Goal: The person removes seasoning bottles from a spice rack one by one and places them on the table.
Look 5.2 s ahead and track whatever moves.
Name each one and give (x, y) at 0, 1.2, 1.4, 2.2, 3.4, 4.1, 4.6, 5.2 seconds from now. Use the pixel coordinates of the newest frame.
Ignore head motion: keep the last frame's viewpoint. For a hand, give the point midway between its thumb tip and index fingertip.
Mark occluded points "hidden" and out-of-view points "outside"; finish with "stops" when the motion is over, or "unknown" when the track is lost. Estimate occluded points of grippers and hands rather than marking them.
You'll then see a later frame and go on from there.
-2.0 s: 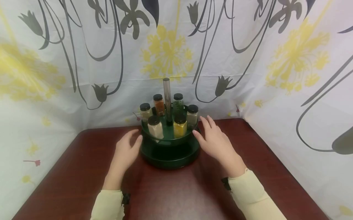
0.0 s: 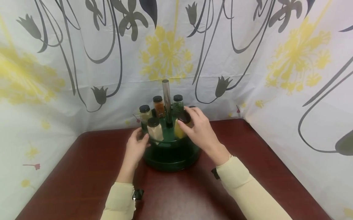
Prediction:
yellow spice jar with black lid: (181, 125) (215, 155) (222, 160) (224, 168) (220, 171) stops
cream spice jar with black lid: (155, 130) (155, 130) (155, 130) (155, 130) (155, 130) (155, 130) (155, 130) (164, 128)
right hand: (184, 115) (218, 151) (226, 154) (228, 163) (219, 156) (211, 157) (182, 128) (166, 123)

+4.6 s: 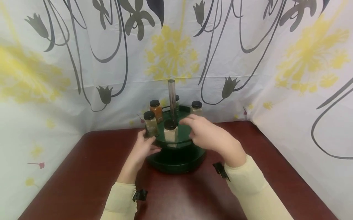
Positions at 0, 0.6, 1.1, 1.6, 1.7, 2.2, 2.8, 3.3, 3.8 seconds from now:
cream spice jar with black lid: (171, 132) (173, 130) (175, 130) (183, 122) (185, 123) (200, 144) (210, 162) (210, 173) (212, 172)
right hand: (188, 130) (171, 124) (172, 123) (179, 113) (182, 113) (196, 136) (208, 156) (213, 167) (213, 167)

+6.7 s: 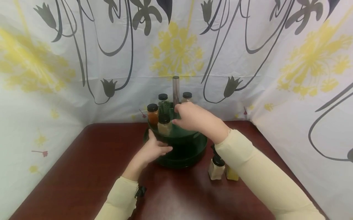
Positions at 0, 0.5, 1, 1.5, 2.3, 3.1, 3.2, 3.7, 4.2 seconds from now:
olive-tan spice jar with black lid: (164, 126) (164, 126) (177, 129) (176, 129) (180, 126) (188, 124) (188, 125) (194, 133) (197, 141)
left hand: (162, 137) (167, 139) (168, 140) (162, 129) stops
right hand: (177, 119) (170, 116) (171, 123) (171, 124) (174, 119) (181, 115) (182, 116) (185, 120) (189, 128)

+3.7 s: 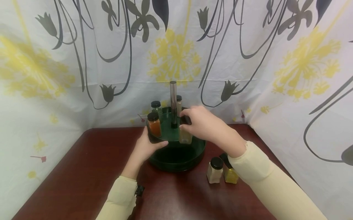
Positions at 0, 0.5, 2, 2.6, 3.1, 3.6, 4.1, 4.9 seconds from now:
olive-tan spice jar with black lid: (186, 131) (188, 137) (191, 161) (197, 174) stops
left hand: (160, 131) (160, 132) (159, 132) (159, 133) (160, 134) (165, 140) (171, 146) (154, 132)
right hand: (182, 123) (186, 131) (189, 155) (197, 169) stops

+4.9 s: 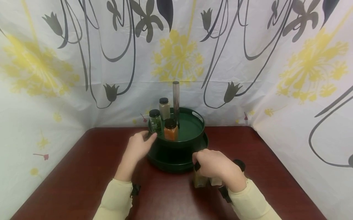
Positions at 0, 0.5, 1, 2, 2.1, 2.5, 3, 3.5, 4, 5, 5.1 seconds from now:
right hand: (200, 169) (200, 169) (200, 169) (197, 169) (198, 169) (195, 156) (180, 123) (173, 124) (174, 120) (176, 121) (177, 124)

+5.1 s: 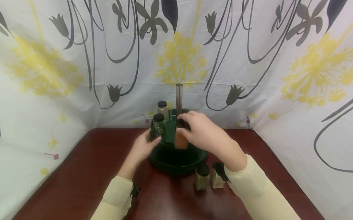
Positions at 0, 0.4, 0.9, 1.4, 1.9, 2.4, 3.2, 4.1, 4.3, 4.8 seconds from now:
orange spice jar with black lid: (181, 136) (181, 149) (181, 163) (181, 170) (182, 173) (184, 178) stops
right hand: (180, 126) (179, 140) (179, 153) (178, 163) (179, 167) (181, 171) stops

